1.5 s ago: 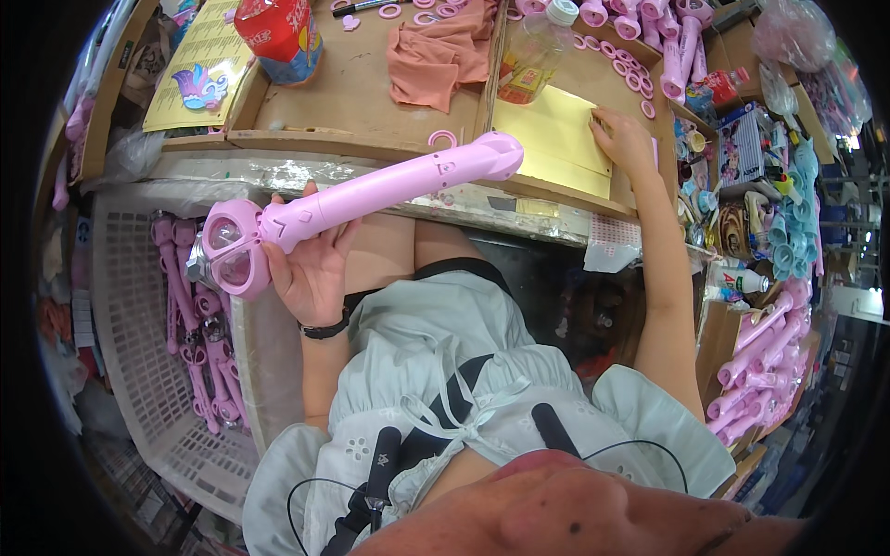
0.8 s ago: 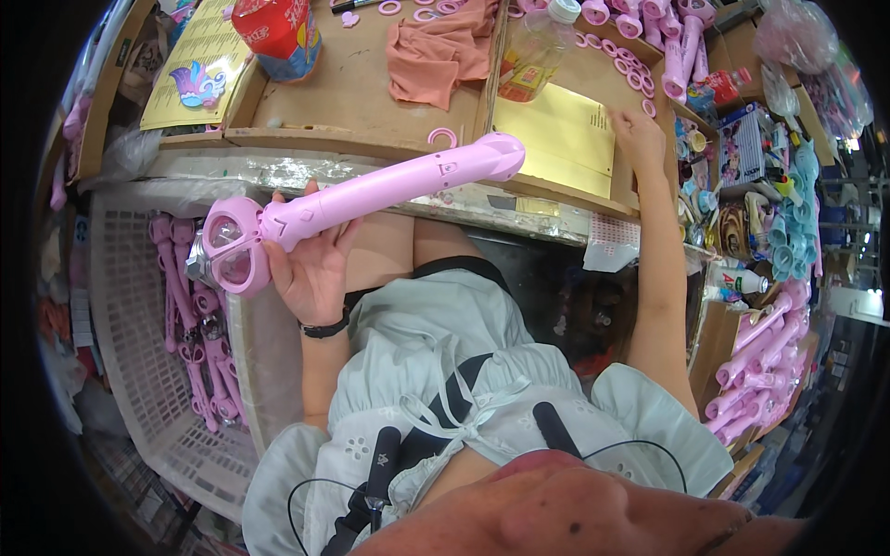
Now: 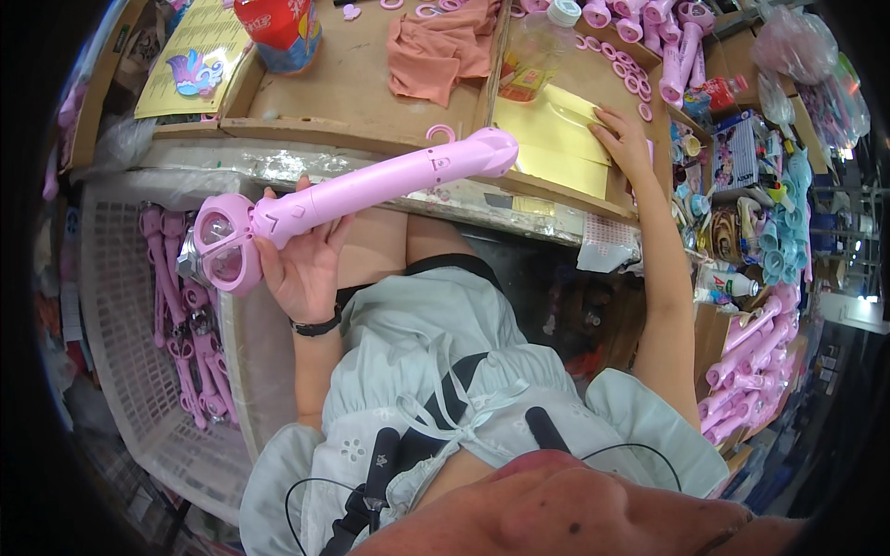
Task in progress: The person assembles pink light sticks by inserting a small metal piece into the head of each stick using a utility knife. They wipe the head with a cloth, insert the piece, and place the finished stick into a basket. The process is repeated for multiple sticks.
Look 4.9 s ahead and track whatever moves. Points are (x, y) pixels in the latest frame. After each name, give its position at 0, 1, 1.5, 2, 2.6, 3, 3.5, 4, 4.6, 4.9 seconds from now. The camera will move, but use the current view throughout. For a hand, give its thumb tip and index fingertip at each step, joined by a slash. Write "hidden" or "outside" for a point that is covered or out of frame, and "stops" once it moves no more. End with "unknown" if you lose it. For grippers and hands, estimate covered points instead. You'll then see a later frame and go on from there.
pink light stick: (348, 195) (346, 193) (346, 192) (345, 193) (345, 194) (344, 194) (344, 192) (334, 195) (294, 132) (299, 115)
folded yellow label sheet: (556, 139) (557, 140) (555, 139) (557, 139) (558, 140) (558, 141) (556, 141) (557, 140) (545, 147) (543, 153)

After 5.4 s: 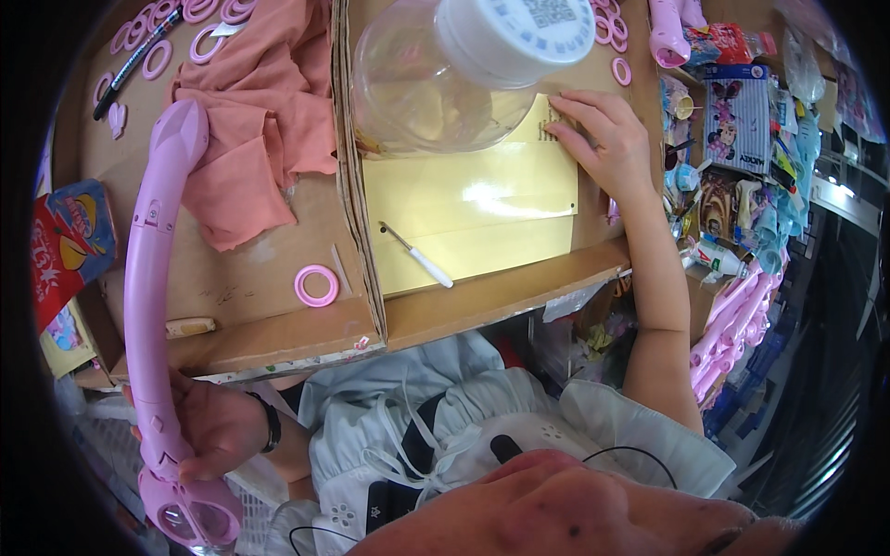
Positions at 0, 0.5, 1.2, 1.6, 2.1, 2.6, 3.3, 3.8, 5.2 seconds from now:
pink light stick: (146, 313) (124, 258) (120, 269) stops
folded yellow label sheet: (473, 197) (472, 184) (473, 162) (485, 173) (482, 172) (484, 171) (483, 172) (490, 177) (484, 172)
clear printed label sticker: (549, 125) (549, 125) (549, 125) (549, 125) (549, 125) (549, 125) (549, 125) (549, 125) (549, 105)
left hand: (176, 475)/(129, 419) (108, 376)/(102, 305) (260, 352)/(250, 306) (541, 194)/(563, 113) (530, 146)/(523, 81) (545, 182)/(548, 76) (528, 197)/(549, 88) (553, 175)/(552, 67) (529, 164)/(541, 81)
right hand: (555, 126)/(563, 104) (560, 123)/(571, 90) (578, 132)/(584, 77) (566, 150)/(557, 107) (561, 137)/(553, 103) (559, 136)/(555, 111) (571, 133)/(576, 102) (572, 148)/(565, 100) (563, 112)/(550, 103)

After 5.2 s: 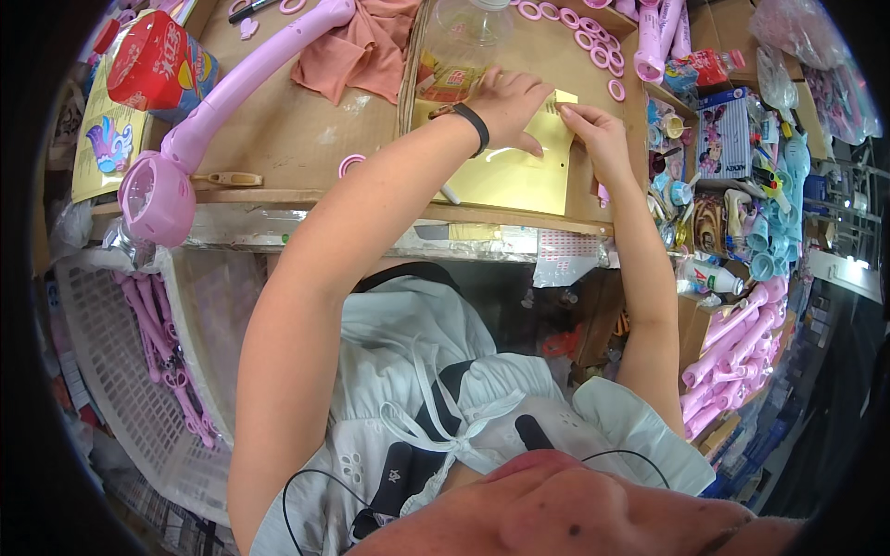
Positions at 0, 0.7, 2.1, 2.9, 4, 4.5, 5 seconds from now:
pink light stick: (214, 110) (214, 110) (214, 110) (214, 110) (210, 115) (192, 181) (222, 395)
clear printed label sticker: (553, 104) (553, 106) (558, 102) (499, 165) hidden (457, 301) (310, 359)
left hand: (536, 151)/(550, 88) (535, 150)/(550, 86) (535, 154)/(554, 77) (472, 244)/(496, 181) (231, 95)/(269, 89) (202, 166)/(201, 137) (257, 380)/(221, 323)
right hand: (564, 111)/(557, 108) (567, 115)/(559, 106) (573, 109)/(571, 104) (511, 184)/(514, 172) (491, 229)/(503, 223) (507, 294)/(509, 282) (351, 343)/(353, 330)

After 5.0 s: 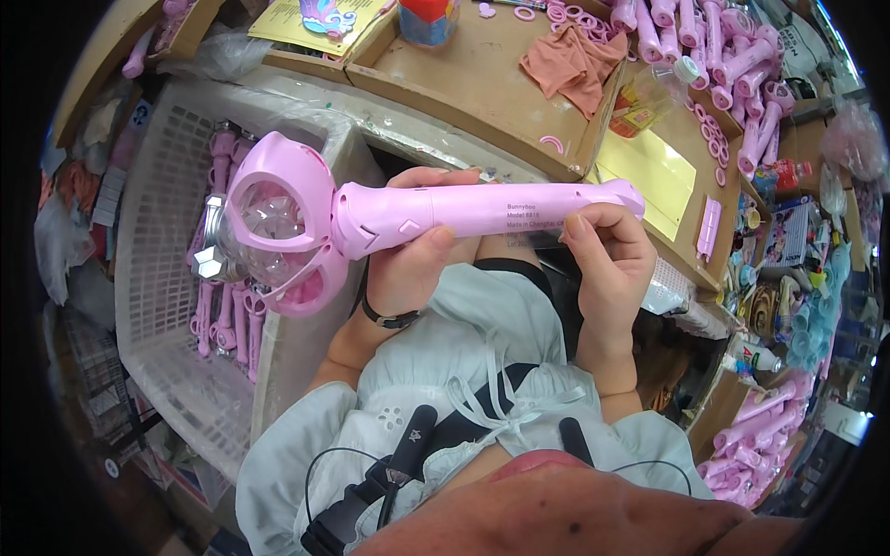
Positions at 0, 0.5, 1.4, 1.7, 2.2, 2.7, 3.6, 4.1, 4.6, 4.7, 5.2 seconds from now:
pink light stick: (417, 214) (424, 211) (431, 206) (436, 210) (402, 203) (502, 60) (487, 92) (461, 148) (469, 145) (471, 135) (483, 151)
clear printed label sticker: (533, 222) (534, 222) (535, 214) (533, 212) (505, 216) (498, 198) (489, 173) (489, 238) (482, 230) hidden hidden
left hand: (446, 232)/(442, 168) (445, 229)/(444, 165) (449, 225)/(448, 161) (454, 230)/(446, 163) (428, 227)/(412, 137) (507, 114)/(447, 63) (527, 167)/(505, 118) (371, 90)/(479, 67) (498, 161)/(483, 130) (504, 166)/(477, 127) (503, 170)/(492, 131)
right hand: (574, 222)/(577, 216) (572, 226)/(577, 218) (568, 222)/(576, 217) (554, 222)/(570, 216) (573, 230)/(608, 191) (486, 219)/(511, 181) (484, 254)/(505, 212) (481, 307)/(480, 273) (495, 283)/(492, 247) (485, 269)/(499, 231) (488, 290)/(487, 254)

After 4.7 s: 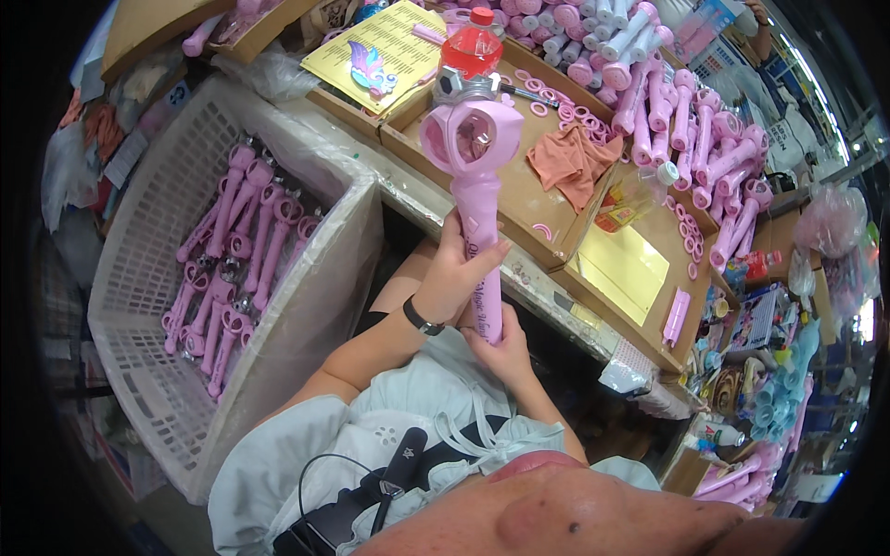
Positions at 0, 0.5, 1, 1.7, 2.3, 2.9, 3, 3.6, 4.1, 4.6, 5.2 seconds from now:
pink light stick: (478, 211) (486, 229) (735, 138) (700, 127) hidden hidden hidden hidden hidden hidden hidden
folded yellow label sheet: (623, 270) (623, 270) (623, 270) (623, 270) (623, 270) (625, 262) (635, 260) (604, 273) (584, 268) (543, 280) (582, 340)
clear bottle with white cap: (633, 197) (633, 197) (633, 197) (633, 197) (694, 206) (698, 218) stops
left hand: (502, 243)/(484, 206) (500, 246)/(495, 212) (512, 255)/(521, 225) (505, 271)/(522, 256) (508, 251)/(527, 238) (507, 247)/(527, 233) (507, 247)/(526, 234) (526, 243)/(537, 203) (500, 286)/(516, 239) (553, 350)/(585, 311) (508, 331)/(502, 316)
right hand: (467, 333)/(484, 301) (467, 352)/(470, 320) (713, 206)/(706, 201) (690, 155)/(689, 151) (679, 201)/(717, 207) (671, 258)/(661, 260) (679, 255)/(671, 253) (604, 378)/(622, 342) (605, 345)/(621, 321) (569, 355)/(591, 326) (648, 355)/(650, 349)

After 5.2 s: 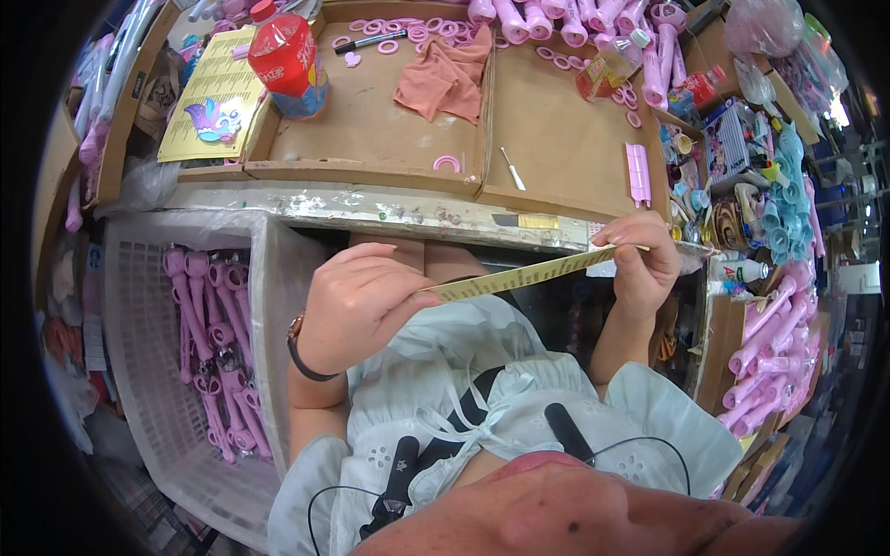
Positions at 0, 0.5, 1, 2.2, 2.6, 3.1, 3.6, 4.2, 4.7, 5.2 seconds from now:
pink light stick: hidden hidden hidden hidden hidden (255, 375) (302, 345) (207, 369) (406, 166) (454, 182)
folded yellow label sheet: (517, 277) (555, 268) (633, 158) (552, 156) (557, 156) (546, 156) stops
clear bottle with white cap: (610, 68) (610, 68) (610, 68) (611, 70) (610, 121) (636, 108) (604, 114) (616, 112) stops
small white-handled tool: (513, 170) (513, 170) (521, 185) (543, 168) hidden hidden hidden hidden (541, 166) (541, 166)
salmon-colored cloth: (444, 76) (444, 76) (444, 76) (444, 76) (444, 76) (444, 76) (444, 76) (445, 73) (367, 125) (430, 128)
left hand: (441, 301)/(425, 289) (484, 244)/(453, 248) (512, 167)/(525, 163) (534, 183)/(535, 153) (545, 181)/(539, 154) (219, 298)/(222, 293) (309, 394)/(296, 387) (250, 410)/(238, 399) (425, 262)/(386, 212) (414, 319)/(440, 266)
right hand: (610, 249)/(611, 241) (639, 230)/(641, 217) (699, 170)/(691, 171) (593, 66)/(626, 57) (602, 112)/(632, 99) (657, 118)/(685, 120) (605, 88)/(619, 67) (431, 76)/(434, 60) (401, 119)/(419, 98) (504, 109)/(441, 75)

